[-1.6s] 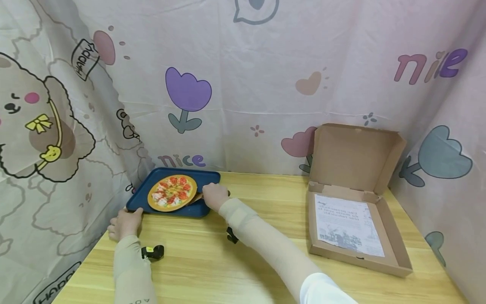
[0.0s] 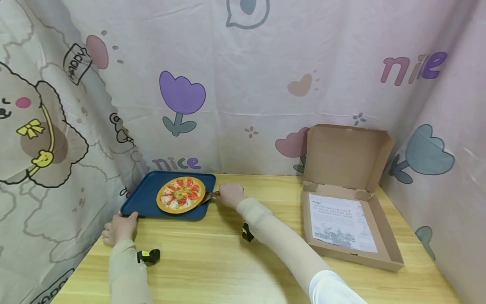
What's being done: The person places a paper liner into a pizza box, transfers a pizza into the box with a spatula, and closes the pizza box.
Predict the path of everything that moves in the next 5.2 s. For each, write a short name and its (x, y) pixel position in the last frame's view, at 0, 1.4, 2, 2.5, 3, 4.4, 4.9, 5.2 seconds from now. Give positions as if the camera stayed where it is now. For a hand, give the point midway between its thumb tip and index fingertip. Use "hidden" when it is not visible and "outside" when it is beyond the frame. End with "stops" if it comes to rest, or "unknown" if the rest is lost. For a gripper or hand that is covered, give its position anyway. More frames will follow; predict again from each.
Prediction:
round tomato-topped pizza: (181, 195) (198, 188) (213, 189) (229, 189) (246, 187) (293, 185) (307, 187) (317, 186)
metal spatula with wooden handle: (208, 197) (229, 189) (245, 189) (261, 189) (280, 187) (328, 188) (343, 192) (353, 192)
left hand: (118, 215) (119, 215) (119, 215) (119, 218) (126, 202) (195, 172) (214, 173) (227, 174)
right hand: (215, 198) (237, 191) (255, 190) (273, 189) (294, 188) (344, 191) (360, 196) (371, 197)

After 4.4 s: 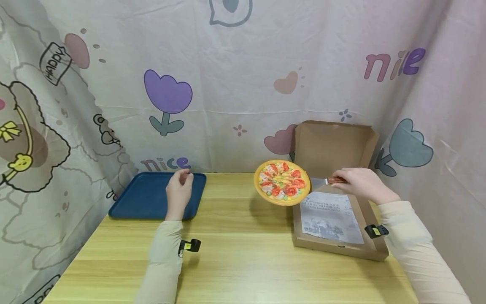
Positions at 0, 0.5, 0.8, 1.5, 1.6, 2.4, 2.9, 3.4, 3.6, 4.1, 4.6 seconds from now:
round tomato-topped pizza: (282, 182) (296, 184) (305, 182) (325, 188) (327, 191) (329, 198) (328, 202) (329, 206) stops
metal spatula with wooden handle: (316, 183) (331, 187) (340, 187) (360, 194) (363, 195) (365, 201) (364, 204) (364, 207) stops
left hand: (183, 172) (203, 173) (216, 173) (246, 181) (249, 183) (274, 201) (286, 208) (290, 212) stops
right hand: (331, 186) (347, 190) (357, 191) (376, 199) (378, 200) (377, 206) (376, 209) stops

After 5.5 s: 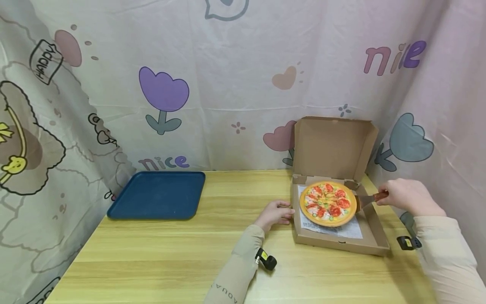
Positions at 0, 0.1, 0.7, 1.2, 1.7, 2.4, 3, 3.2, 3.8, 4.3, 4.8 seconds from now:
metal spatula with wooden handle: (364, 201) (364, 201) (367, 205) (370, 205) (375, 206) (375, 204) (378, 204) (379, 203) (384, 203) (389, 202) (393, 201)
right hand: (378, 205) (379, 205) (387, 206) (395, 208) (400, 209) (400, 207) (405, 207) (405, 207) (411, 207) (418, 208) (424, 206)

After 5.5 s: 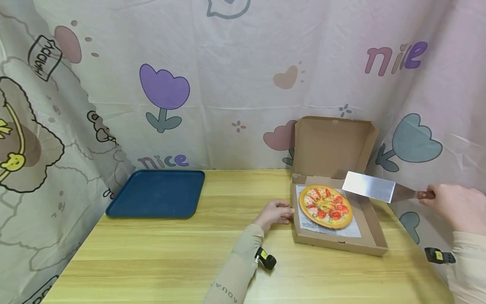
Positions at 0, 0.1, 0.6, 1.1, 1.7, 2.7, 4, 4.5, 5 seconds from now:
metal spatula with wooden handle: (392, 191) (391, 191) (383, 193) (372, 196) (364, 197) (350, 197) (311, 187) (296, 186) (282, 186)
left hand: (289, 210) (289, 210) (289, 210) (289, 211) (281, 208) (236, 206) (158, 206) (143, 211) (128, 214)
right hand: (426, 202) (425, 202) (411, 205) (397, 210) (388, 211) (374, 212) (334, 197) (317, 192) (301, 192)

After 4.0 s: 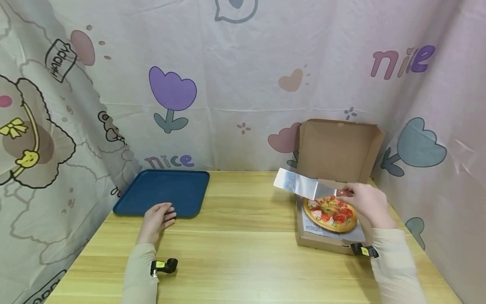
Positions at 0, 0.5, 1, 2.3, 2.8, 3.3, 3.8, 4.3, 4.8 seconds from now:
metal spatula with wooden handle: (315, 189) (300, 187) (285, 187) (246, 195) (229, 191) (214, 188) (204, 188) (198, 189) (198, 191)
left hand: (163, 205) (148, 209) (134, 212) (116, 214) stops
right hand: (338, 199) (321, 195) (305, 194) (264, 198) (245, 196) (228, 191) (216, 189) (209, 189) (208, 191)

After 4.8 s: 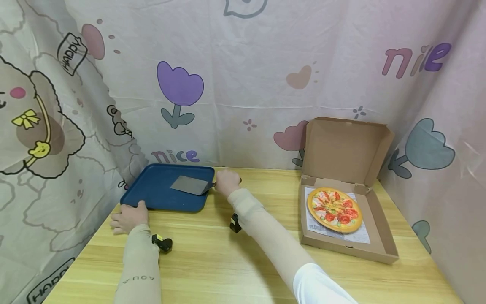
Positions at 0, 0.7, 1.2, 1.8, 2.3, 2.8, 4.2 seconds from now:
left hand: (125, 207) (125, 208) (125, 208) (123, 208) (124, 209) (123, 209) (159, 176)
right hand: (213, 187) (204, 186) (203, 185) (205, 181) (214, 175) (231, 169) (297, 175)

